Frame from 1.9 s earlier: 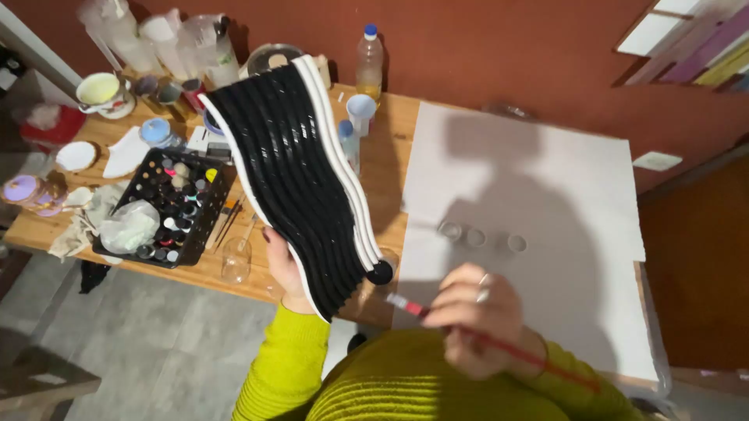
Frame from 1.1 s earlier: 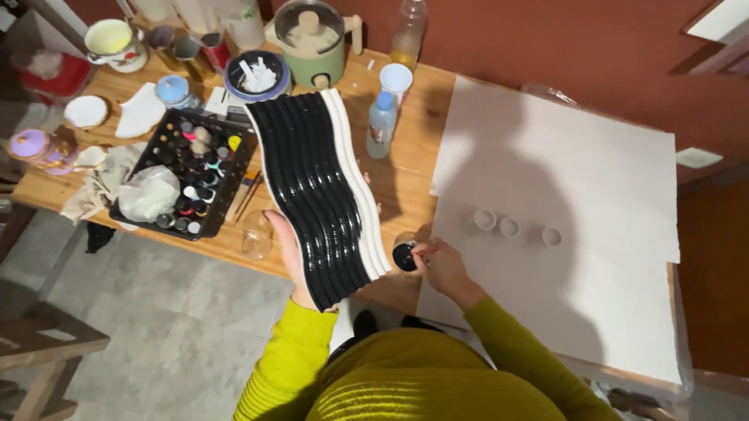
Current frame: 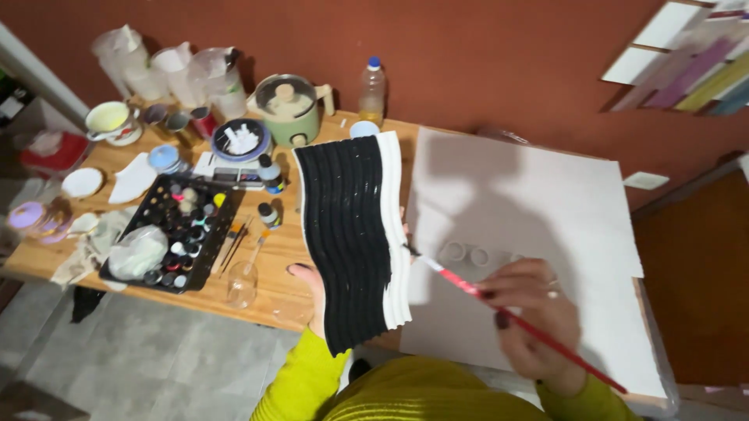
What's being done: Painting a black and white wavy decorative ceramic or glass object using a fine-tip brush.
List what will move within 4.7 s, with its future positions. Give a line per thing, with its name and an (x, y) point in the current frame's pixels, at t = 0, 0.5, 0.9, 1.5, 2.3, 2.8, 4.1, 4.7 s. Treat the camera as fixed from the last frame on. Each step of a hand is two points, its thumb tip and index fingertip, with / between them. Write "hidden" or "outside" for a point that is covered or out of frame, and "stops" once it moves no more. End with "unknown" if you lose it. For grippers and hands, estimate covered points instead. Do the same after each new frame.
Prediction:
black and white wavy ribbed tray: (353, 240) (367, 239) (358, 234) (348, 231) (340, 229) (338, 230) (332, 227) (330, 225)
red-handled paintbrush: (513, 317) (514, 324) (509, 349) (505, 362) (495, 353) (493, 360) (500, 387) (502, 365)
left hand: (283, 274)/(374, 204) (300, 269)/(382, 198) (291, 268)/(370, 196) (284, 270)/(366, 194) (275, 268)/(364, 194) (264, 268)/(362, 196) (261, 266)/(360, 195) (279, 286)/(344, 199)
right hand: (502, 309)/(493, 301) (489, 307)/(486, 303) (489, 337)/(483, 329) (485, 347)/(477, 338) (477, 339)/(468, 327) (476, 347)/(458, 334) (486, 380)/(465, 374) (484, 348)/(467, 343)

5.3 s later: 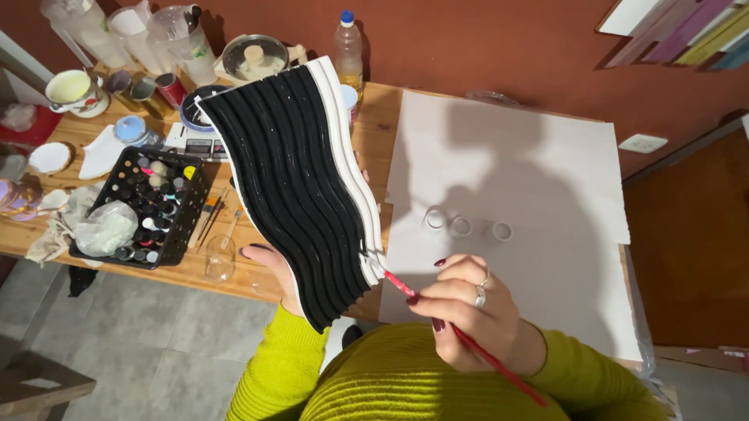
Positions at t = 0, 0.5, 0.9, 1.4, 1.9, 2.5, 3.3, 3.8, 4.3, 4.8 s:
red-handled paintbrush: (452, 326) (460, 345) (467, 351) (467, 357) (472, 358) (448, 337) (443, 340) (446, 348) (449, 351) (454, 353)
left hand: (239, 252)/(316, 164) (237, 247)/(313, 160) (231, 248)/(306, 162) (232, 245)/(297, 159) (234, 246)/(297, 174) (274, 252)/(342, 218) (266, 249)/(329, 210) (258, 245)/(324, 207) (251, 240)/(313, 198) (245, 236)/(306, 192)
right hand: (438, 317)/(421, 302) (451, 336)/(426, 327) (460, 341)/(433, 334) (458, 343)/(434, 339) (464, 348)/(440, 341) (439, 334)/(419, 317) (432, 342)/(415, 319) (431, 338)/(412, 322) (436, 344)/(422, 332) (438, 346)/(427, 334)

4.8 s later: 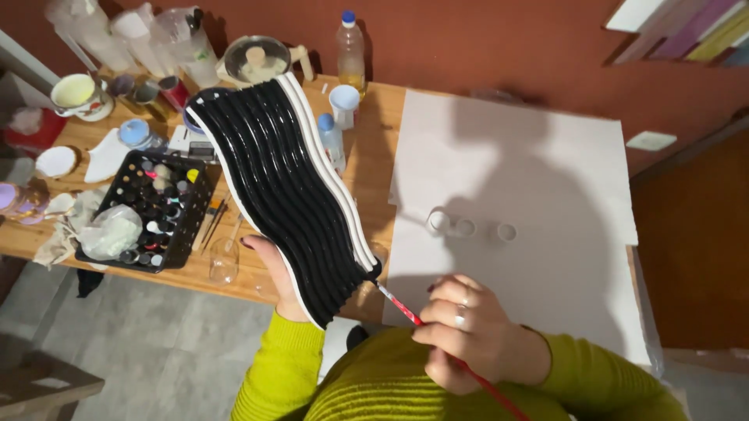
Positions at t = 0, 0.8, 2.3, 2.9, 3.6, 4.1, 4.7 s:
black and white wavy ribbed tray: (287, 195) (253, 215) (283, 205) (280, 208) (283, 212) (280, 210) (265, 206)
red-handled paintbrush: (449, 352) (400, 253) (459, 320) (446, 328) (437, 309) (452, 333) (445, 338)
left hand: (245, 234)/(306, 190) (210, 253)/(262, 195) (230, 259)/(308, 208) (228, 259)/(308, 202) (256, 272)/(330, 237) (247, 266)/(320, 224) (223, 256)/(294, 203)
right hand: (434, 345)/(423, 333) (391, 258)/(387, 256) (437, 308)/(420, 298) (427, 315)/(411, 303) (421, 298)/(402, 284) (428, 324)/(406, 309) (429, 326)/(409, 310)

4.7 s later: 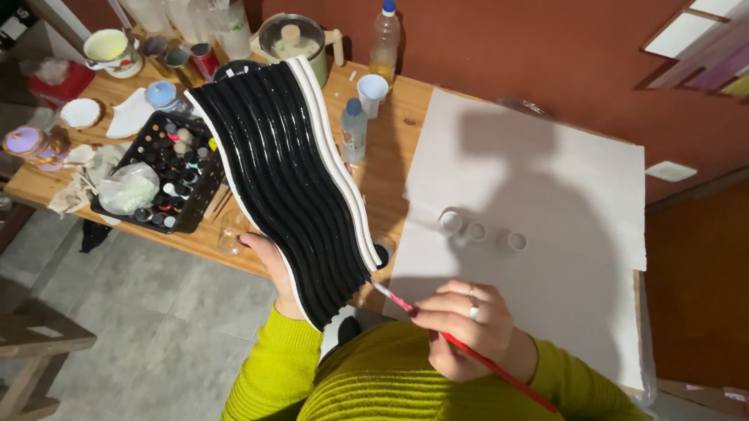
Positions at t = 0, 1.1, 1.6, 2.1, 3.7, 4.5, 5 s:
black and white wavy ribbed tray: (288, 187) (296, 200) (307, 206) (362, 211) (362, 199) (374, 207) (380, 208)
red-handled paintbrush: (460, 344) (402, 240) (435, 224) (551, 199) (628, 158) (688, 16) (640, 26)
left hand: (242, 233)/(316, 187) (237, 204)/(304, 163) (246, 208)/(321, 174) (310, 238)/(377, 226) (284, 295)/(368, 257) (302, 209)/(400, 177) (310, 214)/(405, 179)
right hand: (443, 329)/(427, 311) (394, 245)/(390, 244) (423, 229)/(420, 225) (540, 182)/(525, 164) (578, 155)/(576, 136) (571, 54)/(553, 60) (530, 68)/(517, 71)

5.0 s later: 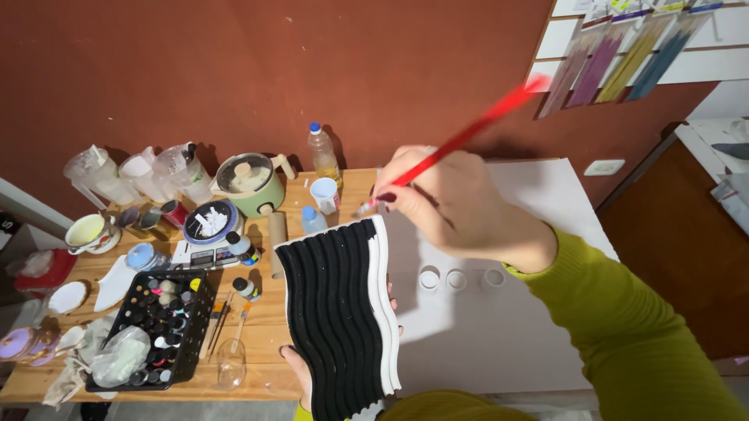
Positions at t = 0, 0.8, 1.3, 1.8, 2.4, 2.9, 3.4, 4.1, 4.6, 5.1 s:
red-handled paintbrush: (449, 147) (460, 141) (441, 145) (454, 179) (463, 251) (469, 259) (478, 297) (464, 261) (463, 280) (452, 306)
right hand: (390, 194)/(383, 198) (392, 184)/(380, 189) (376, 190)/(371, 198) (384, 205)/(375, 209) (402, 247)/(397, 244) (406, 240)/(400, 238) (400, 282)/(400, 272) (410, 265)/(405, 269) (412, 264)/(408, 262) (408, 273)/(406, 269)

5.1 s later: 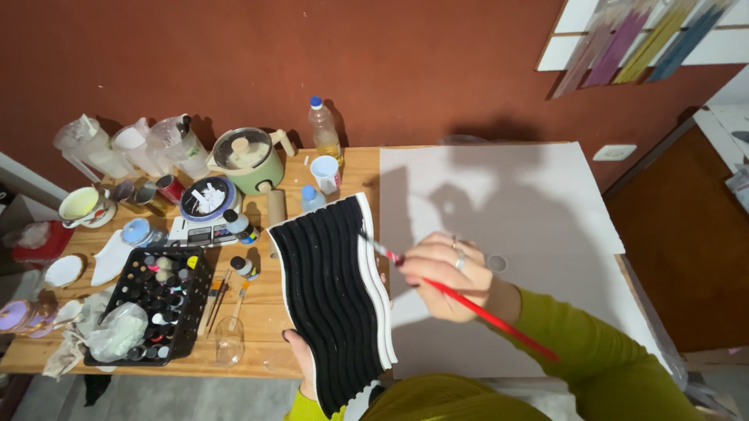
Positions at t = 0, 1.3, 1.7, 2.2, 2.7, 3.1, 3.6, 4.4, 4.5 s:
black and white wavy ribbed tray: hidden (330, 302) (331, 303) (323, 294) (328, 293) (305, 285) (299, 281) stops
red-handled paintbrush: (455, 296) (464, 334) (465, 341) (446, 381) (469, 307) (430, 399) (462, 391) (427, 401) (429, 407)
right hand: (411, 260)/(409, 257) (410, 318)/(410, 315) (409, 297)/(406, 298) (404, 353)/(408, 343) (426, 321)/(417, 324) (397, 373)/(398, 366) (413, 380)/(407, 373) (392, 373)/(394, 360) (396, 383)/(393, 370)

